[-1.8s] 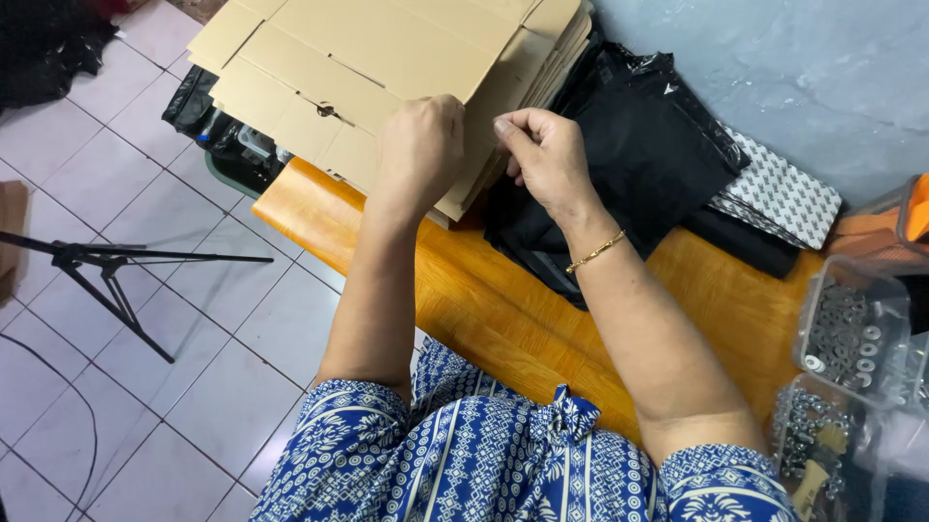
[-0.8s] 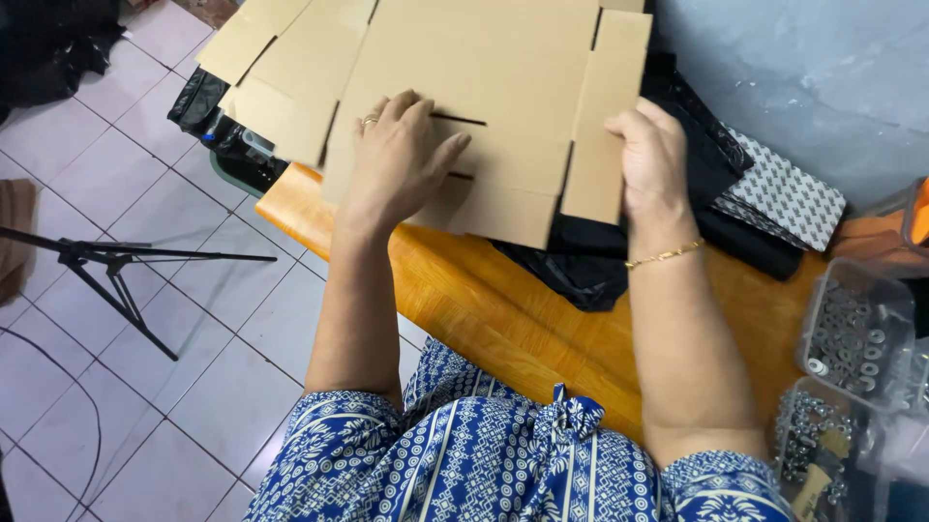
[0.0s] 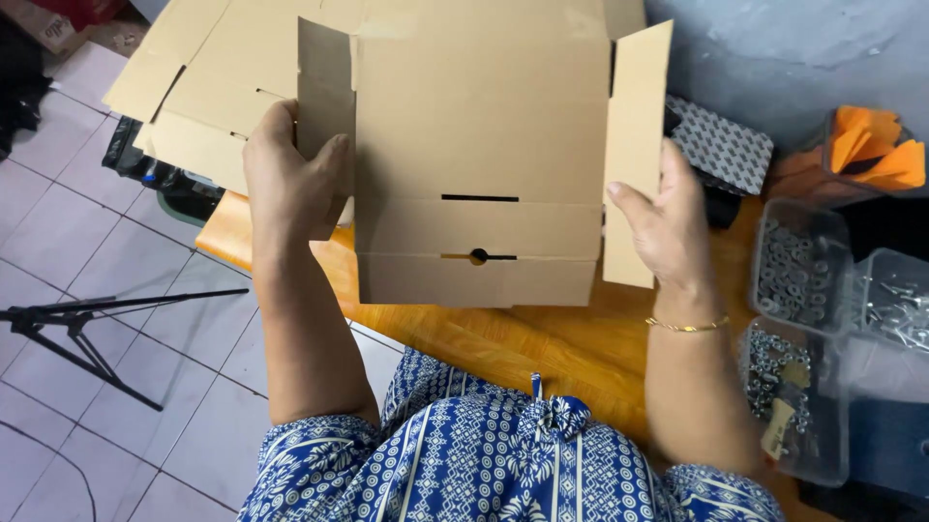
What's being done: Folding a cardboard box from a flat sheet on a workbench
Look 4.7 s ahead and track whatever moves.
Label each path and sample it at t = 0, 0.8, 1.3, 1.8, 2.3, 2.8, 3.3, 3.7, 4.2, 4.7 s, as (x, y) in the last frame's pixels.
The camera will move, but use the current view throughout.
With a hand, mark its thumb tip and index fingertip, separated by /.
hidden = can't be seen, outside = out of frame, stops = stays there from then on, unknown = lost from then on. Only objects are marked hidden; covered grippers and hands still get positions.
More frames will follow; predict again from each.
flat die-cut cardboard box sheet: (482, 123) (631, 220) (606, 203) (614, 211) stops
paintbrush with orange-tipped handle: (782, 413) (782, 413) (802, 416) (823, 419) outside (691, 193) (715, 223) (721, 249) (715, 239) (751, 192)
left hand: (334, 144)/(322, 125) (540, 199)/(513, 172) (510, 188)/(499, 165) (527, 202)/(505, 134) (603, 261)/(599, 197) (603, 274)/(596, 207) (596, 271)/(594, 207) (563, 243)/(582, 209) (563, 229)/(579, 210) (562, 240)/(580, 208)
right hand: (612, 183)/(627, 137) (713, 306)/(770, 274) (769, 369)/(790, 359) (837, 459)/(863, 426) outside (692, 189)/(697, 178) (727, 202)/(734, 198) (741, 214)/(749, 214) (736, 212)/(739, 212) (735, 201)/(742, 186)

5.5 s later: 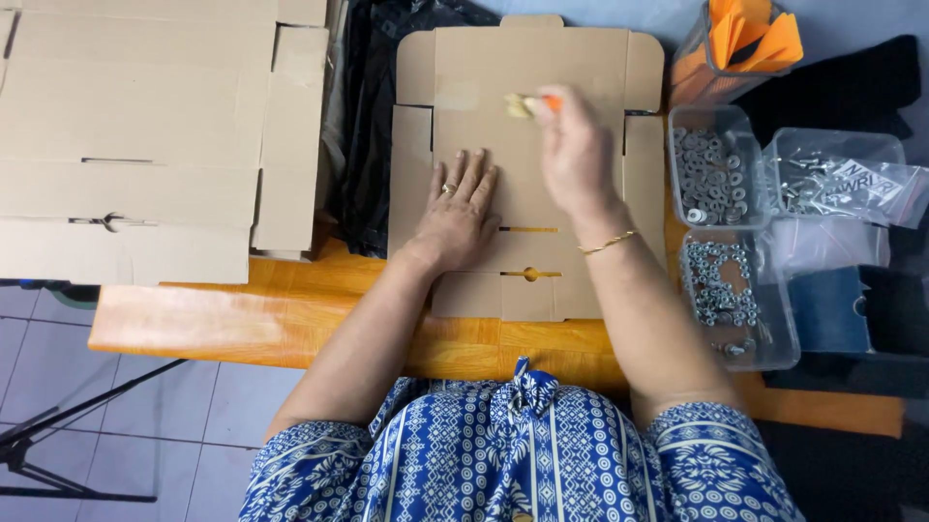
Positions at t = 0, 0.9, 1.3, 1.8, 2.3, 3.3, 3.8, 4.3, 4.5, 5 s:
paintbrush with orange-tipped handle: (533, 104) (677, 246) (657, 264) (633, 237) (572, 186) (448, 261) (712, 250) (636, 139) (516, 146) (655, 85)
left hand: (496, 220)/(495, 167) (497, 224)/(493, 170) (496, 225)/(493, 169) (495, 224)/(492, 168) (453, 150)/(469, 141) (439, 143)/(461, 145) (498, 224)/(487, 169) (496, 239)/(486, 169) (497, 243)/(485, 173) (496, 234)/(487, 166)
right hand: (546, 105)/(541, 95) (692, 218)/(676, 223) (652, 227)/(642, 238) (636, 227)/(630, 221) (573, 198)/(569, 179) (448, 277)/(434, 242) (745, 219)/(732, 225) (622, 141)/(632, 124) (492, 169)/(498, 148) (658, 95)/(663, 83)

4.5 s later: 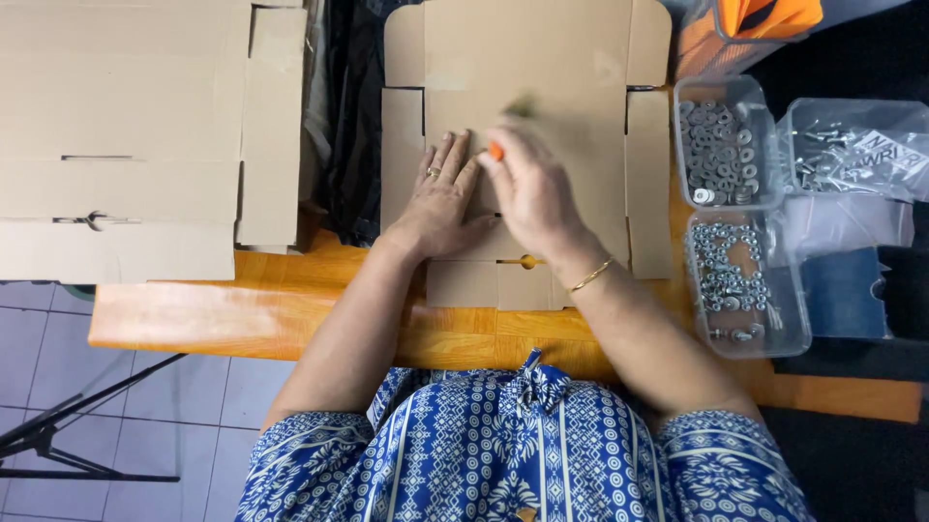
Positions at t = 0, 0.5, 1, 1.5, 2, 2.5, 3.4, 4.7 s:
flat die-cut cardboard box sheet: (525, 151) (525, 151) (525, 151) (525, 151) (525, 156) (519, 155) (526, 176) (521, 157)
paintbrush with orange-tipped handle: (508, 128) (659, 55) (809, 246) (787, 319) hidden hidden hidden hidden
left hand: (495, 228)/(481, 156) (494, 220)/(483, 149) (489, 222)/(478, 152) (528, 218)/(503, 163) (547, 198)/(522, 134) (543, 196)/(517, 133) (510, 179)/(494, 162) (508, 165)/(471, 113)
right hand: (484, 154)/(489, 131) (660, 67)/(666, 53) (840, 276)/(842, 256) (754, 252)/(772, 223) (545, 39)/(560, 6) (557, 45)/(598, 11) (559, 154)/(566, 150) (538, 84)/(583, 58)

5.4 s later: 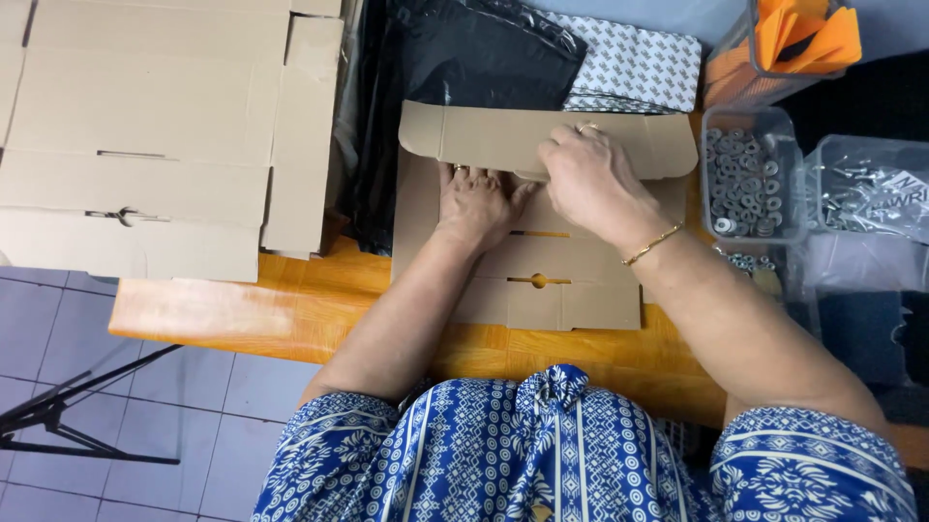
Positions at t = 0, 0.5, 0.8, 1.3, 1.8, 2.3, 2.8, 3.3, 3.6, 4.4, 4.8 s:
flat die-cut cardboard box sheet: (540, 186) (545, 184) (542, 187) (555, 190) (558, 189) (557, 184) stops
left hand: (539, 184)/(494, 171) (536, 205)/(511, 156) (528, 207)/(510, 167) (473, 139)/(431, 56) (456, 101)/(439, 118) (482, 126)/(455, 106) (494, 124)/(480, 106) (470, 125)/(464, 67) (489, 127)/(467, 74) (442, 109)/(417, 73) (437, 107)/(420, 86)
right hand: (547, 176)/(552, 169) (477, 132)/(487, 139) (492, 172)/(479, 142) (673, 138)/(666, 130) (681, 116)/(711, 127) (643, 139)/(664, 108) (654, 140)/(662, 119) (657, 148)/(686, 91) (643, 139)/(669, 117) (683, 134)/(717, 94) (675, 196)/(695, 169)

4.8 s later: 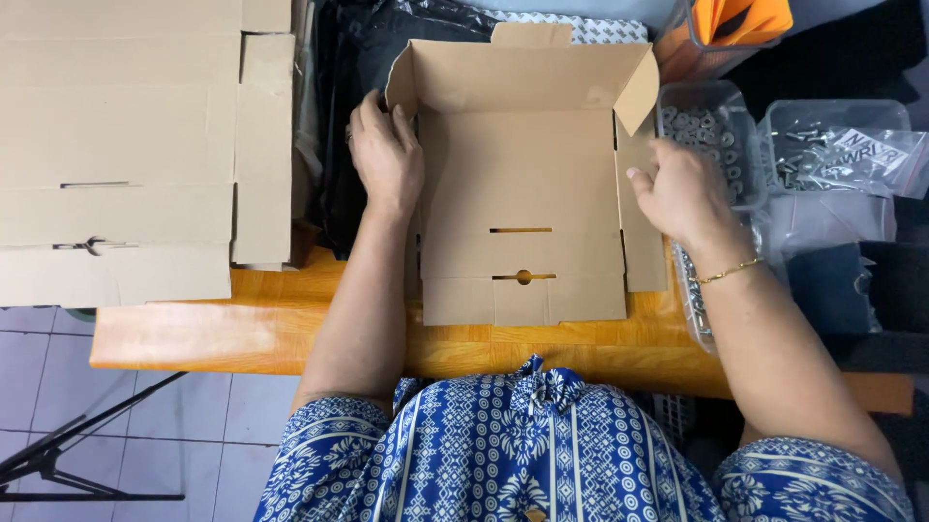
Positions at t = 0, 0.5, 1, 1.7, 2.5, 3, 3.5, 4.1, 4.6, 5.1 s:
flat die-cut cardboard box sheet: (520, 171) (517, 174) (494, 185) (491, 192) (495, 203) (489, 206) (488, 204) (487, 203) (533, 199) (519, 204)
left hand: (394, 110)/(375, 92) (492, 208)/(453, 146) (566, 232)/(564, 190) (597, 141)/(597, 159) (686, 141)/(656, 151) (562, 234)/(563, 205) (563, 246)/(563, 200) (546, 220)/(551, 199) (573, 220)/(570, 181) (581, 260)/(570, 204)
right hand: (634, 173)/(651, 146) (609, 229)/(641, 169) (611, 239)/(652, 168) (597, 255)/(599, 230) (600, 272)/(589, 258) (604, 281)/(639, 236) (520, 312)/(566, 251) (567, 345)/(593, 315) (680, 292)/(682, 280) (615, 271)/(640, 244)

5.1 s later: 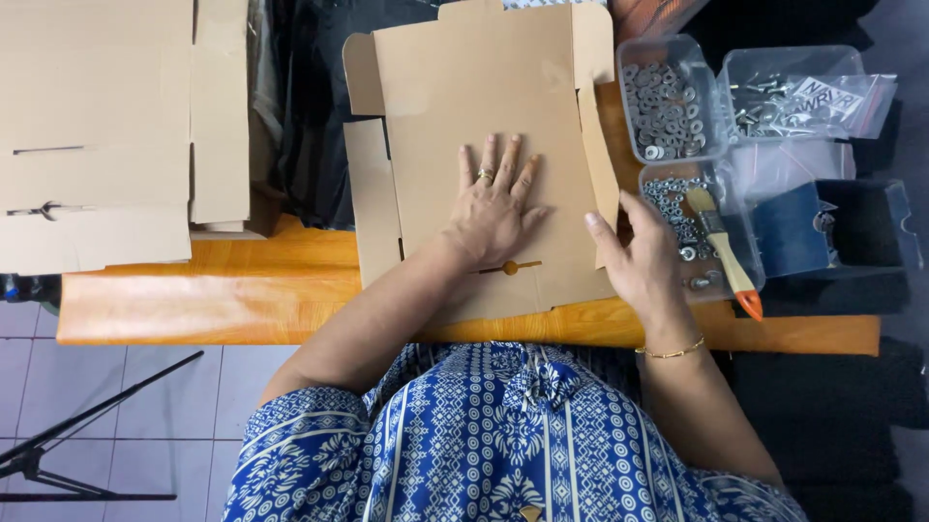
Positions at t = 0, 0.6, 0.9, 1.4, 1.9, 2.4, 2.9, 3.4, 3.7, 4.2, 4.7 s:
left hand: (550, 212)/(537, 158) (549, 211)/(540, 157) (544, 213)/(538, 158) (544, 215)/(545, 148) (557, 218)/(546, 158) (557, 203)/(549, 155) (547, 200)/(526, 127) (397, 199)/(345, 180) (393, 190)/(352, 178) (433, 198)/(430, 186) (457, 183)/(420, 138)
right hand: (580, 216)/(605, 190) (556, 237)/(556, 204) (535, 203)/(565, 162) (504, 171)/(548, 139) (532, 152)/(565, 123) (547, 279)/(583, 227) (569, 286)/(592, 236) (516, 272)/(538, 214) stops

